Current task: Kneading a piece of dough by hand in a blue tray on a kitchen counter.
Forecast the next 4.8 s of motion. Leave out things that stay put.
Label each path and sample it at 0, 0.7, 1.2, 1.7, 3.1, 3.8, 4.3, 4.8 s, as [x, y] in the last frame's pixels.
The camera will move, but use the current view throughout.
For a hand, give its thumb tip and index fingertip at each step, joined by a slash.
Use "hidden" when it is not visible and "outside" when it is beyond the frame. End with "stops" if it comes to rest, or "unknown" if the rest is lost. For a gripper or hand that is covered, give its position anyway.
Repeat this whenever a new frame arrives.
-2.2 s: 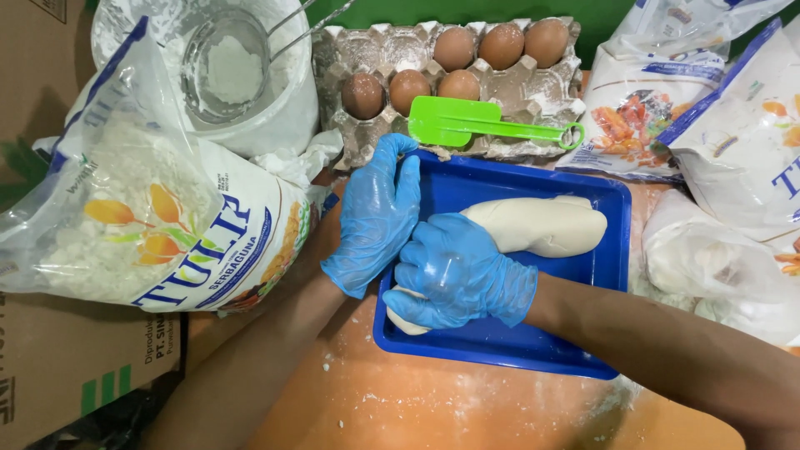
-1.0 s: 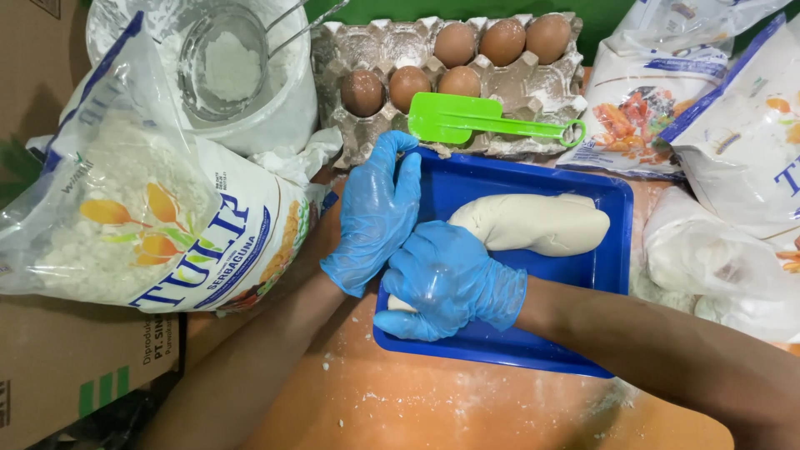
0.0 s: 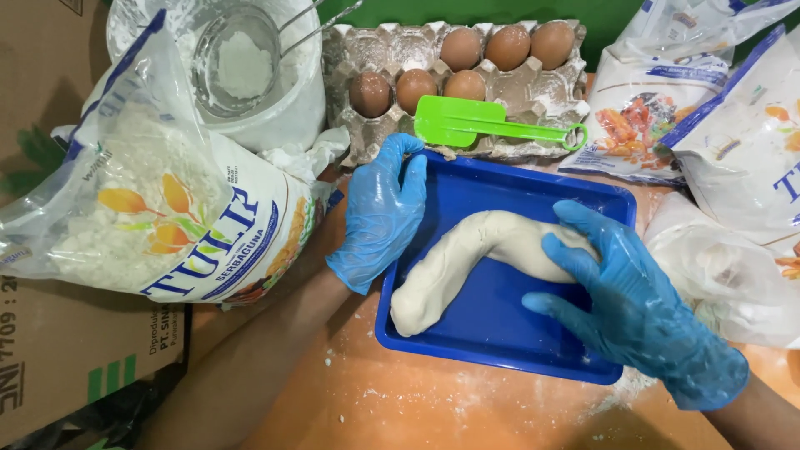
white dough: [488, 238] [473, 232] [462, 236] [473, 273] [476, 281] [562, 278] [527, 300] [492, 287]
right hand: [534, 300]/[550, 238] [480, 249]/[516, 224] [477, 219]/[512, 208] [521, 260]/[491, 220] [461, 276]/[501, 243] [585, 315]/[601, 260] [532, 385]/[545, 337] [473, 266]/[510, 298]

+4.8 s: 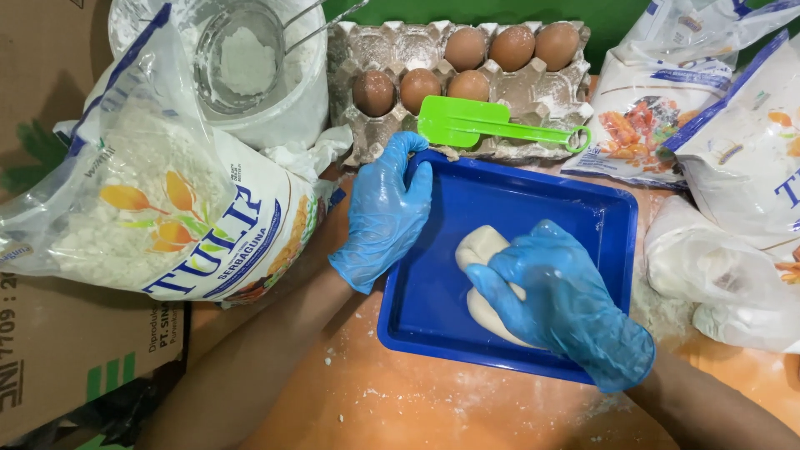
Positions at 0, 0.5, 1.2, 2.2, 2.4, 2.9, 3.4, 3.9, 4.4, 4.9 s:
white dough: [498, 288] [506, 283] [482, 266] [470, 246] [461, 248] [522, 281] [519, 293] [490, 257] [477, 254] [459, 237]
right hand: [479, 267]/[516, 299] [493, 274]/[495, 250] [443, 269]/[480, 265] [425, 311]/[440, 237] [416, 274]/[446, 243] [495, 284]/[518, 280] [510, 360]/[520, 285] [431, 278]/[464, 257] [445, 296]/[446, 230] [429, 307]/[425, 210]

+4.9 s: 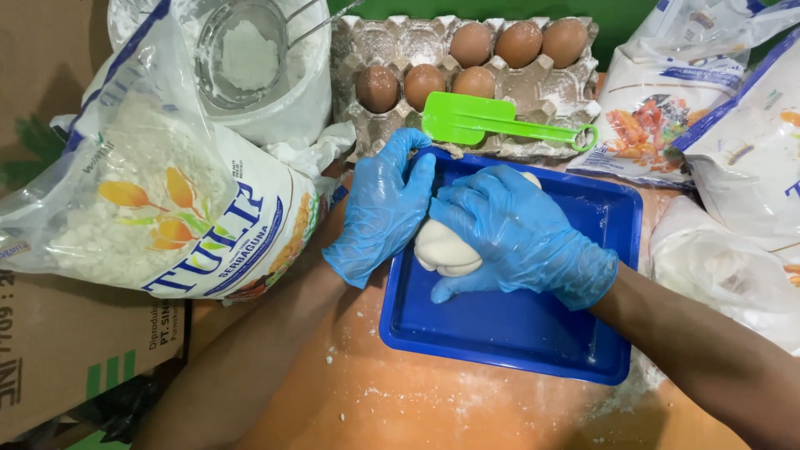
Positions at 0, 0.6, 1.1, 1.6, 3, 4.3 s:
white dough: [465, 234] [536, 309] [525, 287] [502, 254] [517, 264] [557, 283]
right hand: [434, 304]/[430, 206] [520, 375]/[514, 280] [474, 324]/[484, 268] [435, 235]/[460, 229] [457, 284]/[477, 262] [464, 338]/[475, 282]

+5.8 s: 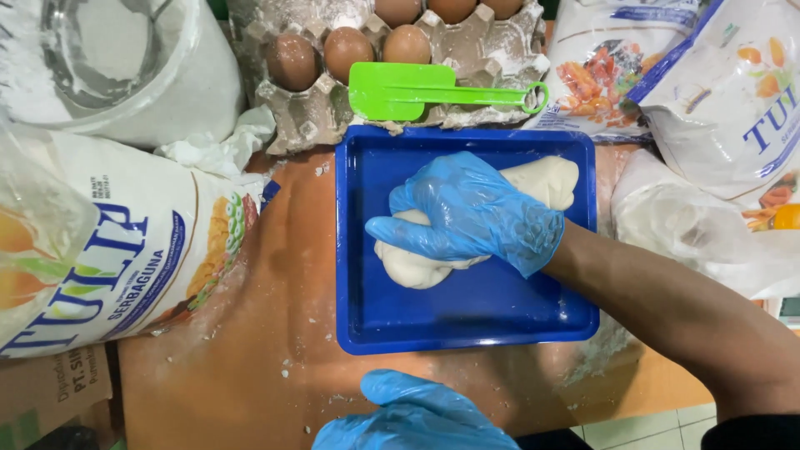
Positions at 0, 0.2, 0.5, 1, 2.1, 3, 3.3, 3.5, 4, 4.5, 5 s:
white dough: [475, 222] [480, 218] [497, 222] [484, 218] [462, 196] [498, 236] [491, 224] [460, 213] [499, 209] [501, 215] [503, 209]
right hand: [385, 230]/[414, 234] [385, 214]/[432, 228] [485, 251]/[442, 235] [507, 254]/[514, 159] [503, 196]/[497, 199] [514, 292]/[535, 201] [495, 238]/[503, 169] [420, 234]/[429, 247] [525, 205]/[492, 223] [553, 261]/[568, 167] [466, 211]/[463, 241]

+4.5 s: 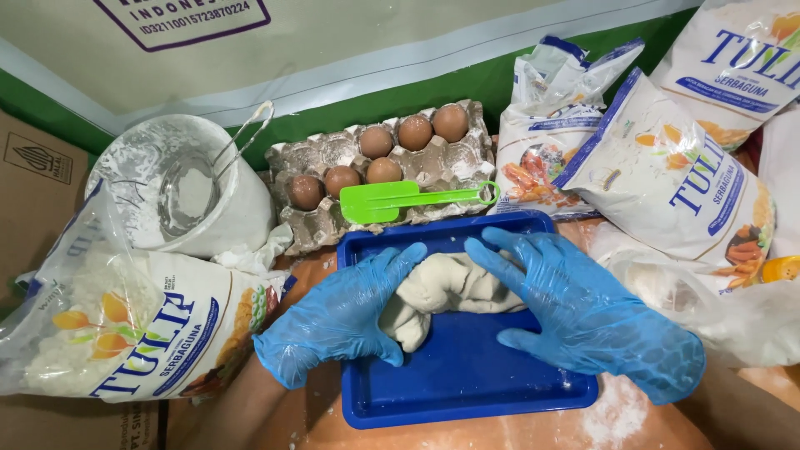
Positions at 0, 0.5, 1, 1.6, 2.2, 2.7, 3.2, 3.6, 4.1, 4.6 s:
white dough: [448, 290] [453, 285] [453, 293] [454, 291] [460, 306] [462, 317] [454, 304] [456, 296] [447, 303] [449, 303]
left hand: [395, 364]/[420, 248] [432, 302]/[453, 284] [430, 301]/[430, 260] [455, 312]/[455, 247] [451, 327]/[443, 279] [462, 323]/[470, 304] [440, 296]/[445, 295] [440, 320]/[439, 267] [406, 258]/[411, 265] [424, 259]/[442, 248]
right hand: [497, 326]/[473, 247] [429, 290]/[436, 317] [486, 313]/[485, 247] [486, 264]/[466, 248] [489, 349]/[470, 274] [473, 365]/[470, 271] [419, 287]/[414, 259] [469, 314]/[461, 274] [475, 285]/[464, 249] [470, 306]/[458, 239]

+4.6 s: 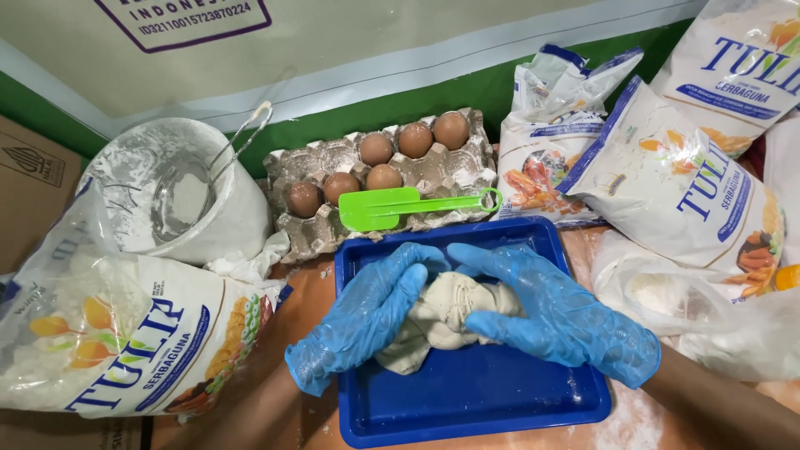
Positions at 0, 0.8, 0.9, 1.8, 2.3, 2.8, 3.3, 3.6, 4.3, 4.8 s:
white dough: [450, 314] [459, 310] [456, 312] [447, 315] [423, 322] [419, 309] [484, 278] [461, 327] [431, 296] [424, 287]
left hand: [424, 267]/[442, 257] [447, 372]/[445, 245] [445, 363]/[445, 250] [439, 295]/[431, 298] [391, 270]/[392, 267] [349, 238]/[370, 269] [370, 246]/[356, 285] [369, 249]/[353, 289] [361, 240]/[367, 280] [341, 229]/[363, 269]
right hand: [471, 317]/[458, 248] [477, 353]/[469, 259] [483, 372]/[462, 262] [461, 359]/[449, 271] [445, 352]/[430, 269] [401, 316]/[397, 269] [573, 245]/[564, 247] [482, 324]/[444, 301] [401, 351]/[418, 275] [386, 304]/[394, 262]

